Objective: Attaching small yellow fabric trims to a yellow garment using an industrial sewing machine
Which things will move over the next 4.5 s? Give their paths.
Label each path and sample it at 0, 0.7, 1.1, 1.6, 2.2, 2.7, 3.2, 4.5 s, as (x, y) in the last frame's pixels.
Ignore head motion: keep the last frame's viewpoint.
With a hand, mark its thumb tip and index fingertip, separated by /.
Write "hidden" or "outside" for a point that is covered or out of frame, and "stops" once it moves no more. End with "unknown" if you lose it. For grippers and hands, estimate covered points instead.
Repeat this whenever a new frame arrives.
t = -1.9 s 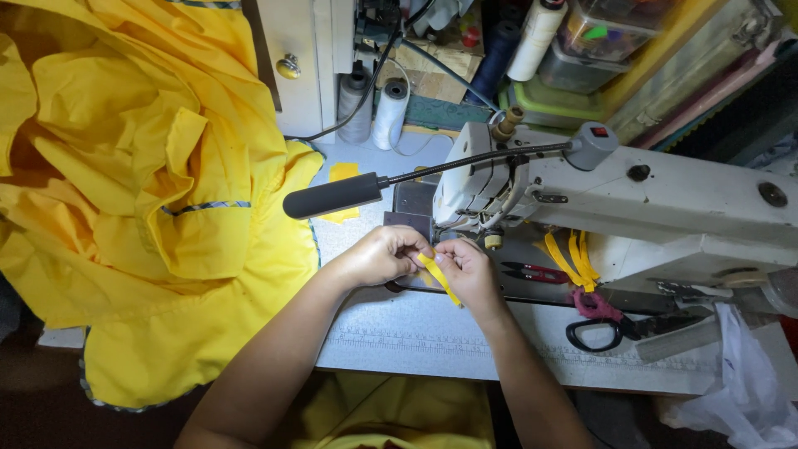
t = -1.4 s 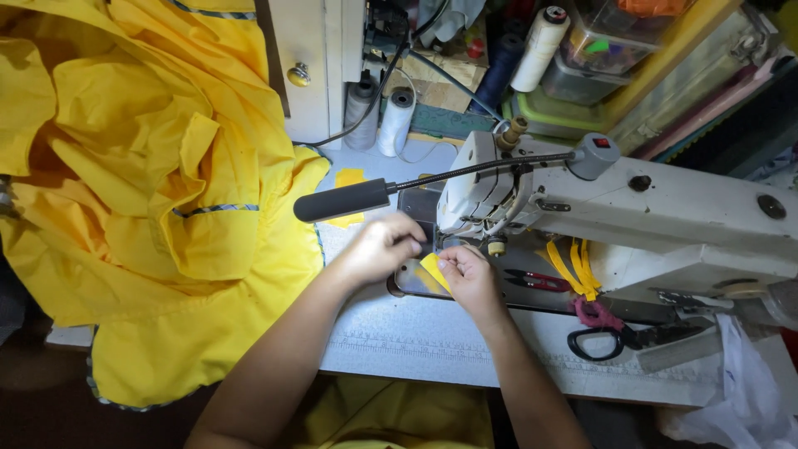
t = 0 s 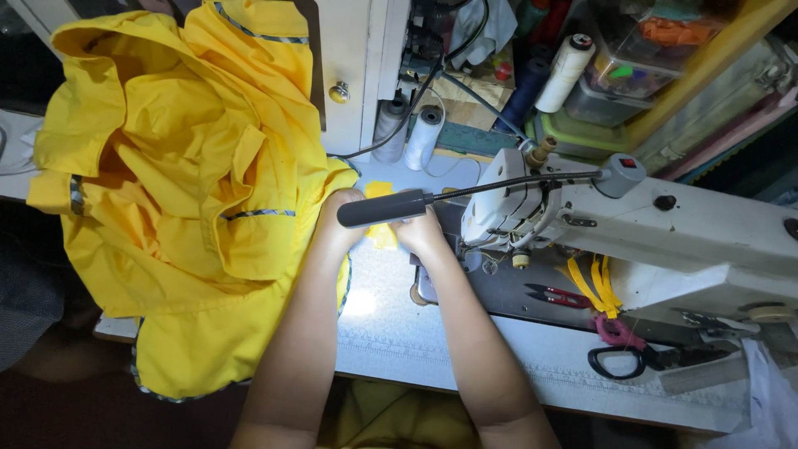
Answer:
small yellow fabric strip: (383, 233) (387, 230) (385, 231) (394, 227) (468, 289) (469, 296) (458, 290) (473, 297)
left hand: (361, 211)/(366, 214) (368, 226)/(379, 207) (364, 219)/(379, 207) (368, 214)/(377, 207) (432, 232)/(424, 230) (455, 282)/(464, 271) (450, 271)/(456, 270) (462, 282)/(464, 279)
right hand: (393, 215)/(396, 203) (391, 224)/(392, 201) (380, 221)/(382, 211) (399, 207)/(403, 190) (490, 300)/(486, 298) (481, 296)/(483, 281) (470, 281)/(464, 277) (470, 276)/(470, 273)

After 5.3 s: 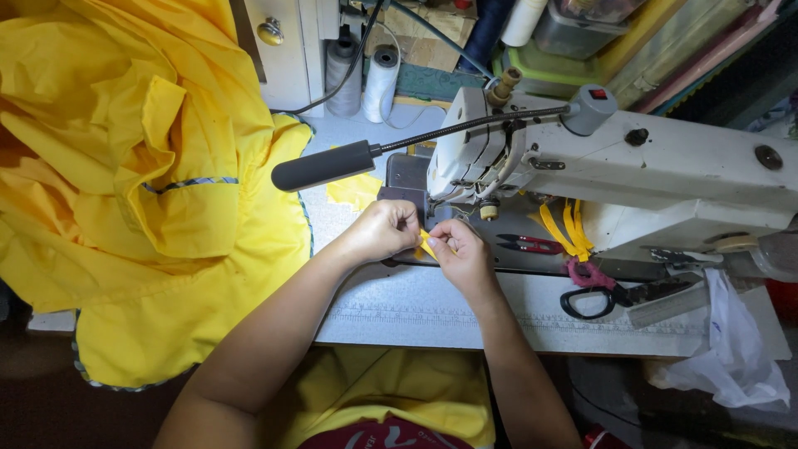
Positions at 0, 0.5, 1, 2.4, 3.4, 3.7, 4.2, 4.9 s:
small yellow fabric strip: (428, 244) (431, 241) (430, 241) (435, 241) stops
left hand: (416, 238)/(416, 237) (413, 235)/(415, 236) (416, 231)/(423, 229) (416, 243)/(430, 234) (425, 232)/(419, 231) (428, 232)/(423, 229) (426, 229)/(417, 230) (423, 233)/(422, 215)

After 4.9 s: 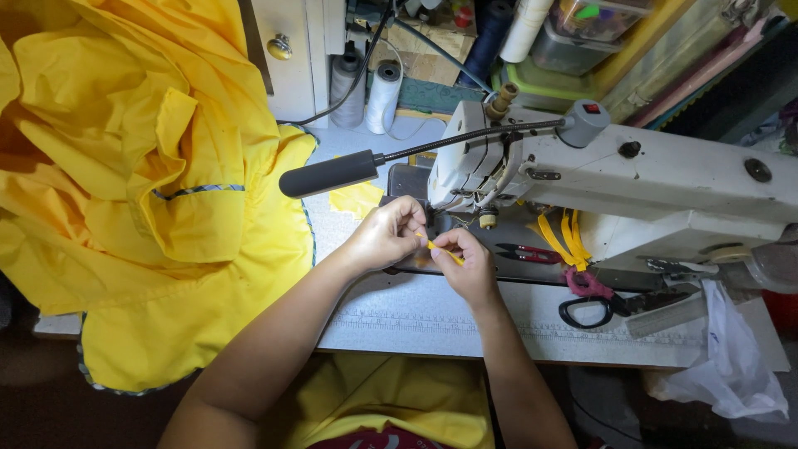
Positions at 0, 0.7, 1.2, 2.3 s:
left hand: (424, 242)/(423, 224) (421, 238)/(420, 223) (416, 230)/(418, 212) (416, 247)/(422, 243)

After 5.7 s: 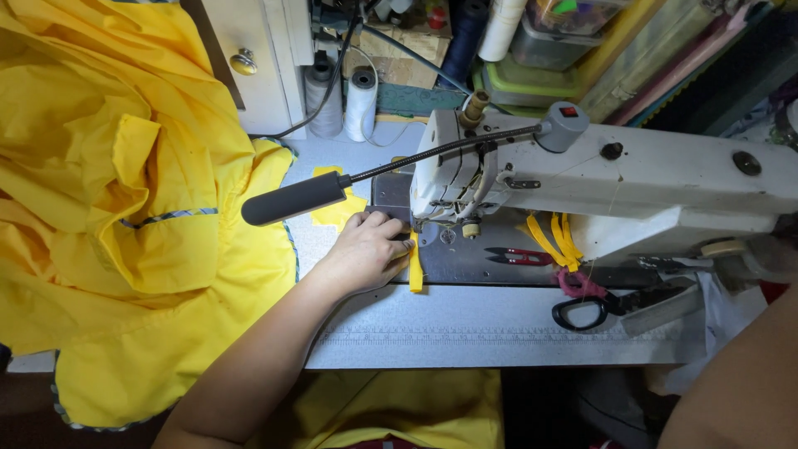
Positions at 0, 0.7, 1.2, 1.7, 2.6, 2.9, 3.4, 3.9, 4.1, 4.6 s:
left hand: (404, 261)/(407, 249) (406, 259)/(406, 254) (403, 260)/(402, 254) (400, 260)/(394, 257) (399, 255)/(393, 253) (396, 253)/(392, 251) (393, 249)/(389, 249) (399, 247)/(392, 241) (401, 246)/(394, 238) (406, 256)/(409, 254)

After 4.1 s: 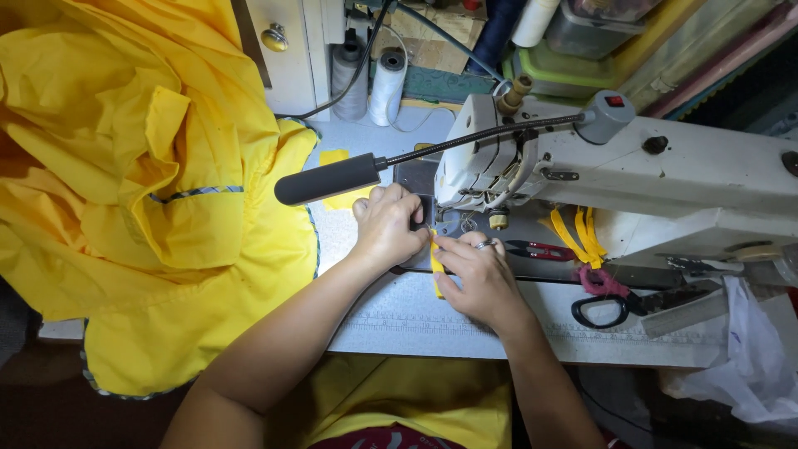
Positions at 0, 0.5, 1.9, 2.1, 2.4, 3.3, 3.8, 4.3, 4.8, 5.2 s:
small yellow fabric strip: (438, 266) (440, 258) (438, 251) stops
left hand: (422, 233)/(416, 225) (426, 244)/(429, 242) (426, 245)/(423, 240) (425, 245)/(423, 239) (427, 242)/(426, 236) (426, 249)/(425, 240) (436, 253)/(427, 246) (436, 253)/(438, 234) (424, 262)/(429, 241) (425, 277)/(424, 255)

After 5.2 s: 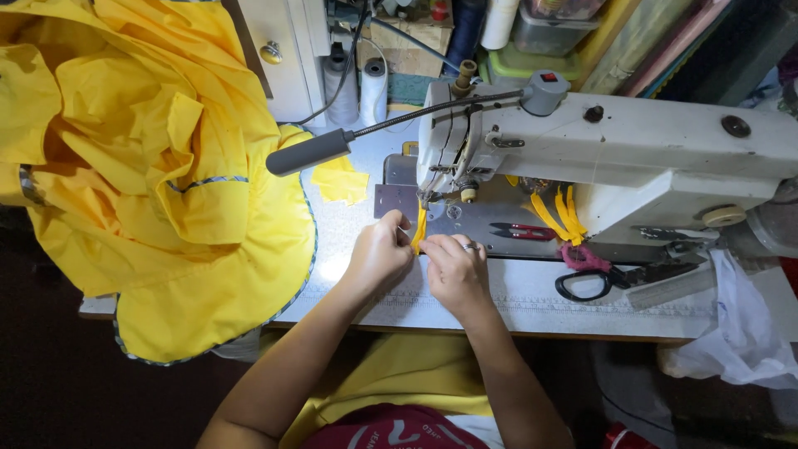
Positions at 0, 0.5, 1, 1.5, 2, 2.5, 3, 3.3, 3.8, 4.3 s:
left hand: (410, 252)/(408, 232) (410, 249)/(408, 237) (409, 247)/(410, 238) (404, 253)/(408, 256) (409, 262)/(410, 263) (410, 243)/(403, 227) (421, 245)/(412, 225) (416, 246)/(415, 233) (422, 251)/(425, 245) (403, 245)/(409, 231)
right hand: (435, 257)/(419, 250) (438, 256)/(423, 249) (438, 257)/(419, 246) (443, 250)/(425, 233) (442, 255)/(421, 245) (442, 261)/(419, 252) (440, 263)/(424, 259) (439, 259)/(421, 256) (436, 266)/(426, 259) (442, 263)/(420, 254)

